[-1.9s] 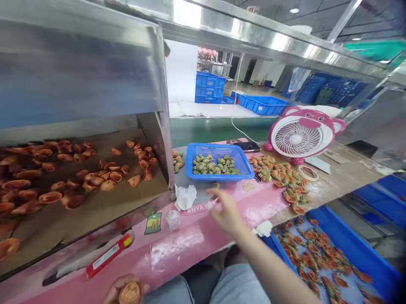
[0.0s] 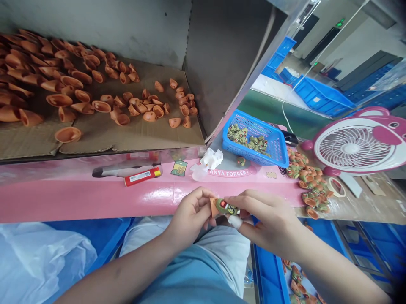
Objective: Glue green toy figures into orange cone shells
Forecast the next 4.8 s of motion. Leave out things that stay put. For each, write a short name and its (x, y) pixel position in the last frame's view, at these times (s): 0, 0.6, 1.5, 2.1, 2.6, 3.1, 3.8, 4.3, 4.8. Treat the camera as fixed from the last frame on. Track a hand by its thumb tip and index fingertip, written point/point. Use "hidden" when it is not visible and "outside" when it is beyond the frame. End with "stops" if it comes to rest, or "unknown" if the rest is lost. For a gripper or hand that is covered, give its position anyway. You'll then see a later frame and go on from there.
orange cone shell: (214, 207) (215, 206) (214, 209) (217, 212) (220, 219) (220, 220) (210, 209) (213, 208) (213, 214)
green toy figure: (228, 208) (225, 206) (228, 206) (229, 210) (233, 218) (234, 219) (222, 214) (226, 217) (225, 222)
left hand: (218, 203)/(216, 202) (217, 204)/(217, 203) (213, 198)/(221, 213) (214, 198)/(228, 217) (218, 206)/(230, 228) (218, 206)/(230, 228) (214, 216)/(217, 200) (213, 218)/(214, 199) (217, 222)/(215, 205)
right hand: (239, 215)/(226, 205) (235, 214)/(222, 204) (236, 214)/(228, 201) (236, 219)/(229, 208) (240, 229)/(234, 217) (238, 231)/(232, 217) (233, 227)/(226, 210) (233, 224)/(228, 212) (235, 227)/(227, 217)

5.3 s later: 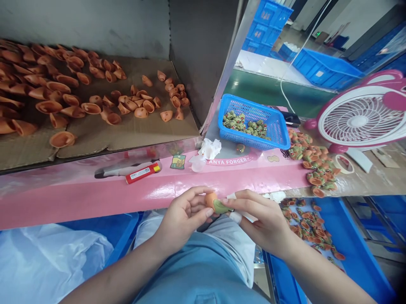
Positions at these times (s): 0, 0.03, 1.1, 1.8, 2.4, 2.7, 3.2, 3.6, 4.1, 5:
orange cone shell: (211, 201) (211, 201) (212, 208) (214, 210) (217, 209) (219, 204) (221, 205) (221, 205) (256, 154) (255, 148)
green toy figure: (221, 206) (221, 206) (223, 207) (225, 209) (228, 208) (230, 205) (231, 203) (232, 202) (262, 158) (258, 151)
left hand: (214, 209)/(212, 192) (214, 209)/(212, 192) (211, 203)/(210, 214) (212, 209)/(214, 218) (215, 208)/(217, 216) (218, 209)/(217, 206) (216, 206)/(217, 206) (219, 208)/(220, 209) (200, 197)/(201, 195) (159, 108)/(163, 111)
right hand: (235, 212)/(224, 204) (235, 212)/(224, 204) (223, 216)/(224, 203) (229, 216)/(222, 207) (230, 216)/(224, 206) (232, 214)/(226, 204) (231, 213)/(227, 201) (230, 213)/(227, 203) (261, 161)/(258, 154) (198, 171)/(202, 153)

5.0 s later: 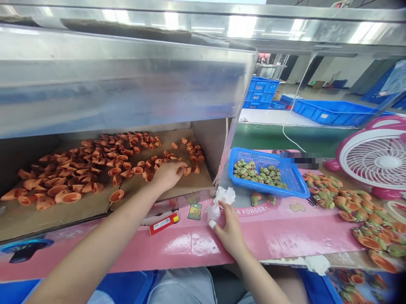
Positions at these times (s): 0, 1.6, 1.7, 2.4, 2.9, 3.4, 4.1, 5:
clear glue bottle: (214, 215) (306, 301) outside outside outside outside outside outside
orange cone shell: (185, 171) (221, 270) (223, 270) (221, 271) (221, 270) stops
left hand: (184, 168)/(187, 169) (221, 266)/(219, 257) (223, 269)/(221, 258) (224, 265)/(221, 263) (224, 265)/(221, 264) (221, 262)/(219, 261) (220, 261)/(219, 259) (223, 264)/(221, 262)
right hand: (215, 222)/(219, 203) outside/(293, 277) outside/(294, 280) outside/(270, 282) outside/(270, 283) outside/(268, 284) outside/(272, 278) outside/(271, 276)

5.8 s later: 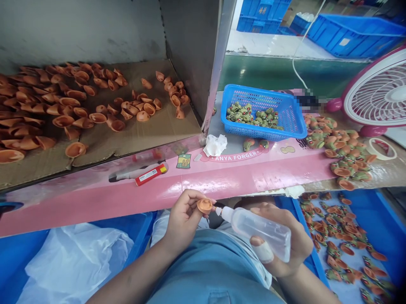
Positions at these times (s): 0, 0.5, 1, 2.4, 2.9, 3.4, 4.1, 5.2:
clear glue bottle: (258, 231) (252, 234) (252, 230) (211, 158) stops
orange cone shell: (204, 206) (205, 207) (205, 206) hidden hidden (191, 192) (214, 198) (214, 199)
green toy figure: hidden hidden hidden hidden hidden (265, 113) (226, 197) (222, 200)
right hand: (252, 236)/(260, 214) (247, 238)/(253, 217) (248, 236)/(254, 215) (255, 105)/(259, 103) unknown

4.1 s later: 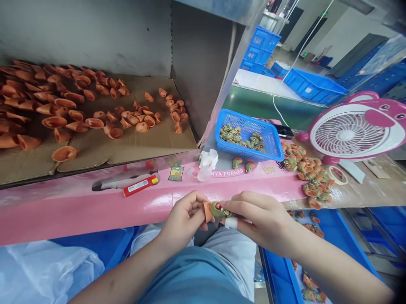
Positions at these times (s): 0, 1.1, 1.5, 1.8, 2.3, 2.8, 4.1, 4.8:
orange cone shell: (208, 212) (208, 213) (207, 212) (207, 213) (208, 215) (210, 221) (213, 222) (207, 209)
green toy figure: (221, 211) (216, 214) (220, 210) (219, 211) (218, 213) (219, 219) (224, 228) (212, 206)
left hand: (209, 208)/(210, 208) (209, 213)/(211, 213) (205, 204)/(212, 222) (207, 204)/(212, 221) (206, 207)/(212, 226) (207, 210)/(214, 230) (211, 214)/(216, 236) (202, 200)/(211, 222)
right hand: (234, 216)/(221, 208) (228, 217)/(216, 212) (232, 216)/(221, 208) (224, 218)/(222, 208) (220, 216)/(228, 220) (222, 228)/(227, 227) (224, 240)/(227, 241) (215, 206)/(219, 213)

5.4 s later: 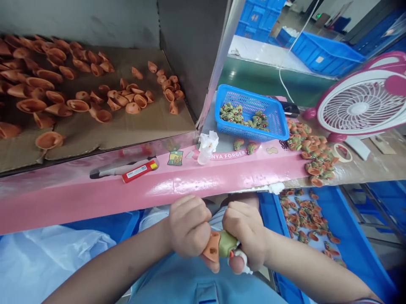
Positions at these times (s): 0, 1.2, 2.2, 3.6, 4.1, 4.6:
orange cone shell: (212, 247) (209, 205) (203, 195) (214, 192) stops
green toy figure: (228, 245) (215, 201) (213, 193) (227, 196) stops
left hand: (226, 263)/(202, 242) (207, 197)/(207, 215) (202, 185)/(205, 206) (222, 198)/(216, 195) (219, 194)/(215, 194) (213, 202)/(212, 196)
right hand: (235, 268)/(223, 237) (214, 199)/(219, 223) (218, 193)/(218, 210) (229, 198)/(231, 197) (225, 191)/(230, 193) (234, 203)/(226, 196)

